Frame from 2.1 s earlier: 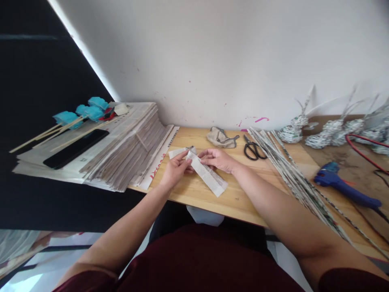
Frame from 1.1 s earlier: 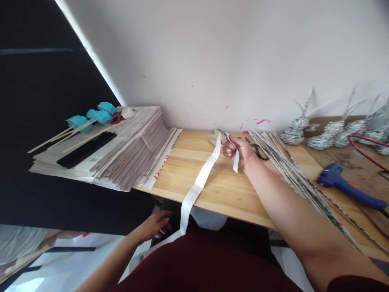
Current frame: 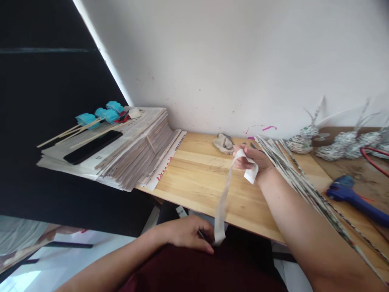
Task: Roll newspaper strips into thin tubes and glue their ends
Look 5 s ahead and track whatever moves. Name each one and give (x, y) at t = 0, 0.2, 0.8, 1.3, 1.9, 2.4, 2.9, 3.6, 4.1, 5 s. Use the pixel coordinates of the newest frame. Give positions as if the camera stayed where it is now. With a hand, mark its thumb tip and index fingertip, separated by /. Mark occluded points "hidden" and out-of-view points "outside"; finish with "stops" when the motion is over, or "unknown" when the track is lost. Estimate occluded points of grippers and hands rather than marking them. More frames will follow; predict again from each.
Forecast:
newspaper strip: (224, 197) (216, 193) (214, 193) (207, 182) (209, 175) (212, 176) (212, 178) (213, 181) (212, 180) (216, 183)
left hand: (214, 255)/(219, 246) (204, 237)/(211, 228) (209, 186)/(203, 164) (209, 159)/(208, 142) (223, 140)/(220, 142) (221, 145)/(219, 146) (226, 147)/(223, 149) (226, 145)/(224, 147) (226, 145)/(224, 148) (226, 149)/(227, 148)
right hand: (244, 150)/(244, 156) (242, 149)/(242, 155) (223, 163)/(213, 162) (217, 157)/(210, 152) (216, 160)/(216, 164) (229, 152)/(228, 151) (234, 147)/(231, 150) (228, 146)/(223, 151) (230, 141)/(226, 148) (228, 143)/(224, 145)

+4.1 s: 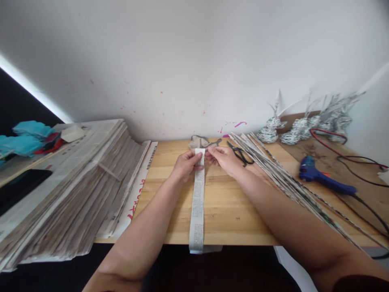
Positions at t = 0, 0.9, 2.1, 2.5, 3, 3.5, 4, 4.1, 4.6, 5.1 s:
left hand: (206, 154)/(204, 155) (206, 157)/(206, 154) (207, 156)/(206, 158) (207, 156)/(207, 159) (204, 154)/(205, 157) (207, 156)/(208, 157) (207, 154)/(207, 156) (207, 154)/(207, 155) (208, 155)/(208, 159) (210, 157)/(209, 161)
right hand: (208, 147)/(205, 154) (207, 150)/(203, 151) (204, 153)/(202, 155) (203, 154)/(204, 156) (205, 151)/(206, 155) (204, 153)/(203, 155) (205, 151)/(207, 154) stops

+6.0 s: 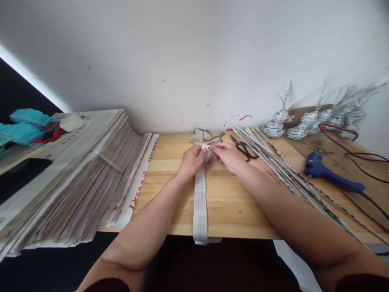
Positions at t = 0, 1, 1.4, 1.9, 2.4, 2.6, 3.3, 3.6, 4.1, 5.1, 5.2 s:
left hand: (206, 149)/(208, 151) (211, 151)/(212, 154) (212, 151)/(213, 153) (212, 151)/(214, 152) (210, 152)/(212, 154) (211, 152)/(212, 155) (213, 153)/(212, 152) (215, 153)/(213, 155) (216, 154)/(214, 157) (215, 153)/(212, 155) (215, 152)/(212, 154)
right hand: (206, 147)/(210, 151) (206, 145)/(212, 149) (207, 146)/(208, 149) (209, 143)/(211, 149) (208, 145)/(210, 149) (206, 145)/(211, 149) (207, 144)/(212, 149) (207, 147)/(207, 150) (206, 146)/(212, 149) (211, 147)/(215, 147) (210, 145)/(215, 143)

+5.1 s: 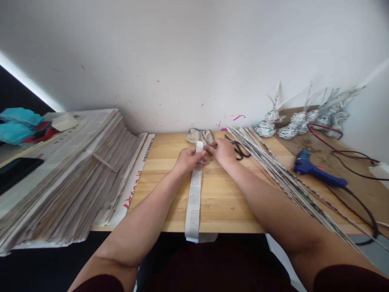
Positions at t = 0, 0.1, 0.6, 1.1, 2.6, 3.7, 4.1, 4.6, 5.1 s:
left hand: (209, 152)/(207, 154) (209, 151)/(206, 153) (209, 151)/(205, 155) (208, 152)/(207, 155) (212, 153)/(209, 154) (215, 157)/(212, 158) (215, 155)/(214, 158) stops
right hand: (206, 146)/(209, 147) (205, 144)/(210, 143) (200, 147)/(200, 150) (204, 146)/(203, 151) (198, 147)/(206, 149) (201, 147)/(204, 149) stops

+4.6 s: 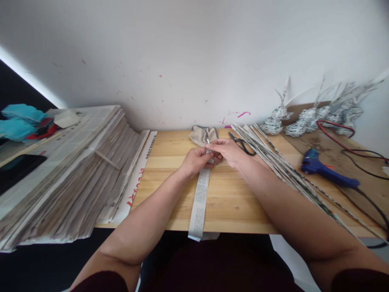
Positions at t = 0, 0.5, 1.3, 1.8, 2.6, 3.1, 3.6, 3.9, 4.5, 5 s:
newspaper strip: (201, 189) (202, 189) (203, 188) (203, 188) (205, 187) (206, 186) (206, 185) (207, 184) (206, 183) (207, 181)
left hand: (219, 152)/(218, 156) (219, 153)/(219, 158) (220, 152)/(219, 159) (222, 155)/(221, 161) (224, 156)/(223, 162) stops
right hand: (203, 147)/(210, 148) (205, 145)/(209, 147) (205, 143)/(210, 148) (206, 143)/(212, 146) (207, 141)/(210, 145) (207, 142)/(212, 146) (209, 140)/(213, 144) (207, 144)/(210, 148) stops

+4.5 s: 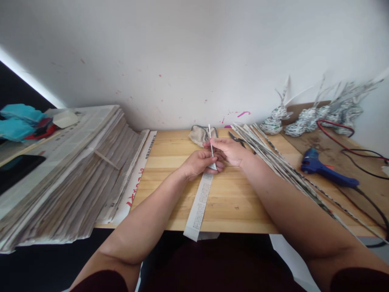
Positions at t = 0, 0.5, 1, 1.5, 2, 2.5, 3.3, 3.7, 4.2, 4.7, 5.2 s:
newspaper strip: (206, 182) (207, 181) (207, 180) (207, 180) (210, 177) (212, 174) (215, 174) (215, 180) (209, 194) (207, 202) (207, 200)
left hand: (222, 158)/(223, 159) (222, 158)/(223, 160) (223, 160)/(224, 161) (224, 161)/(224, 164) (224, 163)/(225, 167) (224, 163)/(225, 168) (223, 166)/(229, 170) (224, 168)/(229, 173) (218, 182)/(222, 186) (216, 194)/(218, 192) (216, 201)/(217, 198)
right hand: (208, 142)/(208, 146) (208, 143)/(206, 146) (208, 143)/(211, 147) (209, 141)/(213, 145) (211, 138)/(211, 143) (212, 142)/(209, 146) (214, 143)/(216, 147) (214, 147)/(212, 152) (202, 161)/(202, 166) (200, 169)/(201, 170) (197, 170)/(199, 172)

